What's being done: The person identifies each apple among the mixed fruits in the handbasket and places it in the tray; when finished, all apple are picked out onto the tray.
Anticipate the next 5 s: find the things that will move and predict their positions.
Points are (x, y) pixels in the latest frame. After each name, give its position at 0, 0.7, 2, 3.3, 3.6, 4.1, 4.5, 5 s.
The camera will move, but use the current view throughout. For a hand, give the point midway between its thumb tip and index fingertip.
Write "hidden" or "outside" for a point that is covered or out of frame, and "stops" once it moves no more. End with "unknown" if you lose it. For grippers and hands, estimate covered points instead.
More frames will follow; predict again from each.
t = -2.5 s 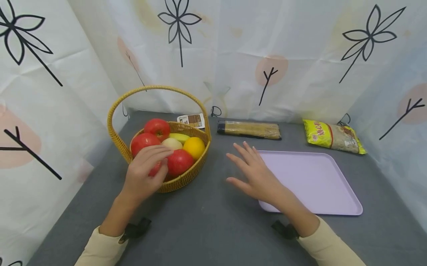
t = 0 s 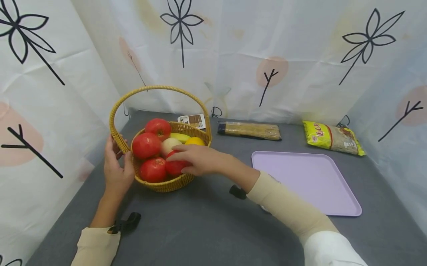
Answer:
red apple: (177, 164) (175, 162) (204, 144) (232, 147) (245, 149) (261, 149) (267, 153) (265, 154)
right hand: (173, 168) (170, 164) (199, 147) (229, 149) (242, 150) (258, 148) (265, 154) (264, 154)

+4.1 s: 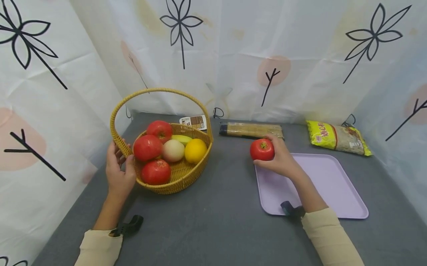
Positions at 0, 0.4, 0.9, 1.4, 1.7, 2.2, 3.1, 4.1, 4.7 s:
right hand: (260, 149) (267, 155) (266, 155) (263, 153) (261, 152) (244, 155) (184, 150) (158, 128) (159, 125)

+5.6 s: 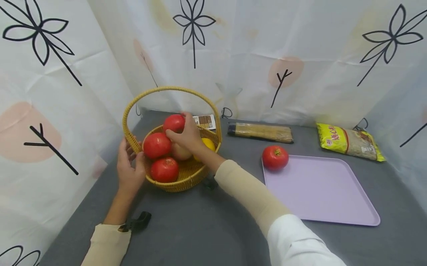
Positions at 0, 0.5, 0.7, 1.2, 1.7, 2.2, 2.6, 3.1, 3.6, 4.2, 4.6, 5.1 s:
red apple: (174, 125) (179, 130) (180, 133) (182, 140) (191, 142) (214, 145) (233, 153) (266, 153) (290, 146) (306, 148) (304, 154) (302, 158)
right hand: (173, 121) (175, 125) (175, 130) (177, 139) (185, 139) (207, 142) (226, 148) (261, 150) (286, 141) (302, 143) (301, 149) (299, 153)

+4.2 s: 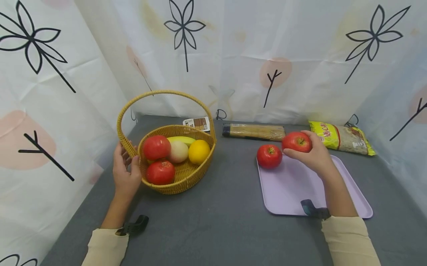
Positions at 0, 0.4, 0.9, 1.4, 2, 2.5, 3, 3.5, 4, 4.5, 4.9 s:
red apple: (296, 144) (296, 150) (294, 154) (295, 156) stops
right hand: (294, 141) (293, 147) (293, 150) (293, 152) (294, 148) (280, 142) (254, 147) (222, 149) (201, 153) (168, 157) (157, 151)

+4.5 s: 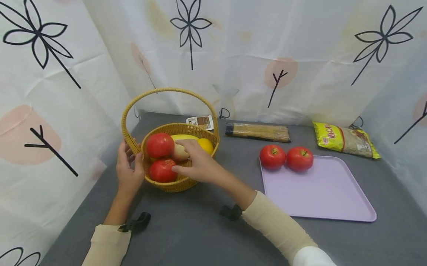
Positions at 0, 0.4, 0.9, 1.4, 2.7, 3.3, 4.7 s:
red apple: (160, 146) (160, 146) (158, 145) (155, 149) (172, 164) (187, 157) (212, 160)
right hand: (172, 155) (161, 148) (152, 143) (152, 151) (166, 164) (183, 156) (213, 160)

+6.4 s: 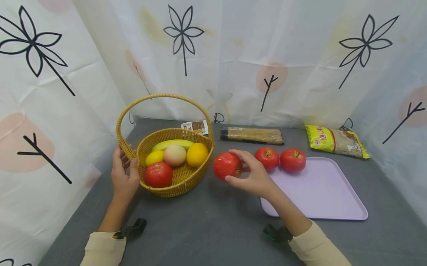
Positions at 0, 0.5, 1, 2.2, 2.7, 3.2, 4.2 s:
red apple: (228, 167) (228, 167) (230, 168) (239, 167) (261, 166) (297, 150) (327, 165)
right hand: (226, 165) (227, 166) (229, 167) (237, 165) (261, 163) (301, 145) (333, 157)

